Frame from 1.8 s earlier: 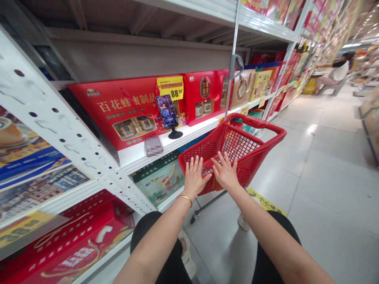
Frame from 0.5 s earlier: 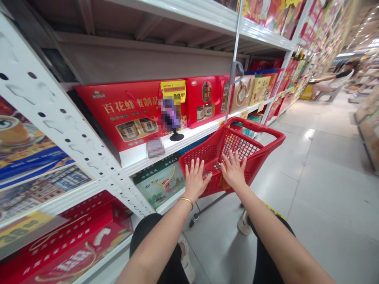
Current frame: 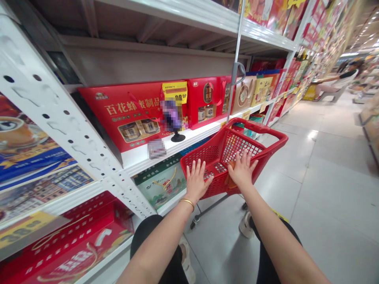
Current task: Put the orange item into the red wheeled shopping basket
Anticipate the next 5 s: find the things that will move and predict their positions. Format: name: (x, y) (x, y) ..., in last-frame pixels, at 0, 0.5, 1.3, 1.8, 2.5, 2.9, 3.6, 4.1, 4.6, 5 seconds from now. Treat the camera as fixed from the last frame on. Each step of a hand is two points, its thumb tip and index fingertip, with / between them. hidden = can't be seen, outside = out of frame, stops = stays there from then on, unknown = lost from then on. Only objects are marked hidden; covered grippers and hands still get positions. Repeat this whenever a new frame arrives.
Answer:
orange cloth: (232, 181) (219, 188) (211, 194) (210, 194) (214, 191) (211, 194) (221, 187) (221, 187) (218, 189) (213, 192)
right hand: (229, 163)/(236, 153) (217, 168)/(217, 161) (207, 176)/(203, 169) (207, 175)/(204, 168) (213, 172)/(210, 166) (207, 175)/(204, 169) (218, 167)/(216, 162) (217, 168)/(215, 163) (217, 170)/(214, 163) (211, 175)/(207, 167)

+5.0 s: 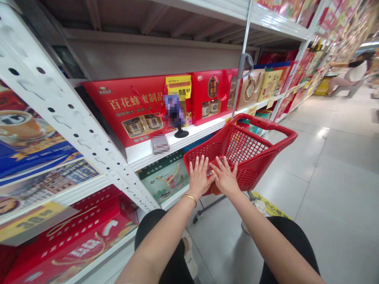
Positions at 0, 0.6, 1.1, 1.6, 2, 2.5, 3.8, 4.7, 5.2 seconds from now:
orange cloth: (217, 189) (227, 184) (229, 183) (232, 183) (221, 187) (222, 187) (231, 182) (219, 188) (231, 183)
left hand: (216, 174)/(208, 158) (221, 176)/(210, 158) stops
right hand: (214, 171)/(211, 164) (224, 165)/(222, 159) (227, 164)/(224, 158) (228, 163)/(226, 157) (219, 170)/(216, 163) (219, 169)/(217, 163) (227, 164)/(225, 159) (220, 171)/(216, 165) (229, 164)/(228, 160)

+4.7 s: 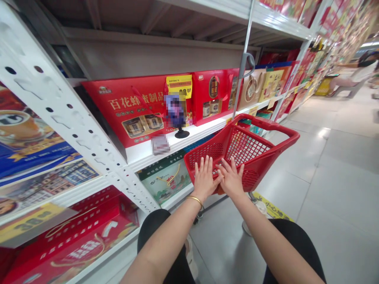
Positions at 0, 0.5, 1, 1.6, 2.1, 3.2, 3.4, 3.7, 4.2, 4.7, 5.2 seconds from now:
orange cloth: (220, 189) (232, 184) (233, 183) (232, 184) (240, 179) (237, 181) (222, 189) (242, 178) (240, 178) (235, 183) (227, 185)
right hand: (221, 171)/(216, 165) (230, 165)/(229, 161) (232, 163)/(230, 160) (231, 164)/(229, 161) (238, 160)/(237, 158) (235, 161)/(233, 158) (221, 171)/(217, 166) (241, 158)/(239, 155) (238, 159)/(236, 156) (233, 163)/(230, 159) (227, 167)/(223, 163)

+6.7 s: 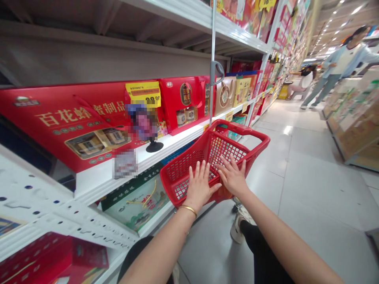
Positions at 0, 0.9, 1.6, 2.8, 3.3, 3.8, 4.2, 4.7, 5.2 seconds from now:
orange cloth: (224, 190) (239, 175) (238, 176) (239, 175) (242, 175) (229, 185) (219, 194) (222, 190) (221, 188)
left hand: (220, 184)/(210, 164) (220, 183)/(210, 164) (221, 184)/(210, 164) (234, 179)/(222, 158) (231, 184)/(223, 160) (199, 195)/(196, 172) (210, 202)/(196, 172) (210, 192)/(198, 169) (207, 188)/(194, 167)
right hand: (221, 171)/(216, 164) (236, 158)/(233, 153) (234, 161)/(230, 155) (235, 158)/(231, 152) (237, 159)/(233, 154) (199, 186)/(194, 179) (214, 172)/(211, 167) (222, 169)/(221, 161) (224, 170)/(224, 159)

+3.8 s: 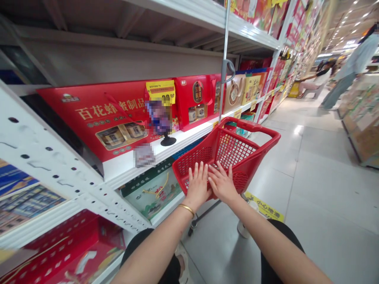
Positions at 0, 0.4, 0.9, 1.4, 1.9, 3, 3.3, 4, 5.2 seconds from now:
orange cloth: (240, 178) (229, 186) (233, 183) (231, 181) (232, 180) (233, 177) (232, 174) (230, 167) (220, 189)
left hand: (211, 186)/(208, 165) (221, 192)/(208, 165) (222, 183)/(210, 162) (219, 180)/(206, 160) (224, 181)/(211, 159) stops
right hand: (211, 178)/(206, 172) (225, 165)/(222, 161) (233, 163)/(232, 156) (235, 164)/(234, 154) (233, 165)/(234, 153) (231, 164)/(238, 152) (216, 175)/(216, 162) (223, 167)/(237, 154) (215, 167)/(215, 156)

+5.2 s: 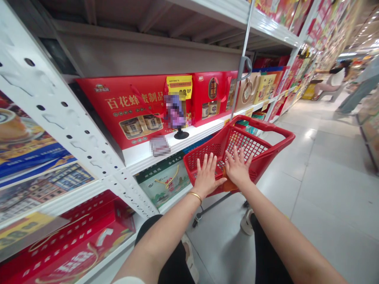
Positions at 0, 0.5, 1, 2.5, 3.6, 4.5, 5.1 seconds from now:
orange cloth: (230, 184) (237, 177) (236, 177) (221, 187) (219, 188) (233, 177) (226, 182)
right hand: (226, 162)/(226, 152) (234, 159)/(242, 151) (228, 173)/(227, 161) (217, 166)/(215, 163) (217, 168)/(214, 163) (233, 159)/(232, 154) (226, 163)/(225, 157)

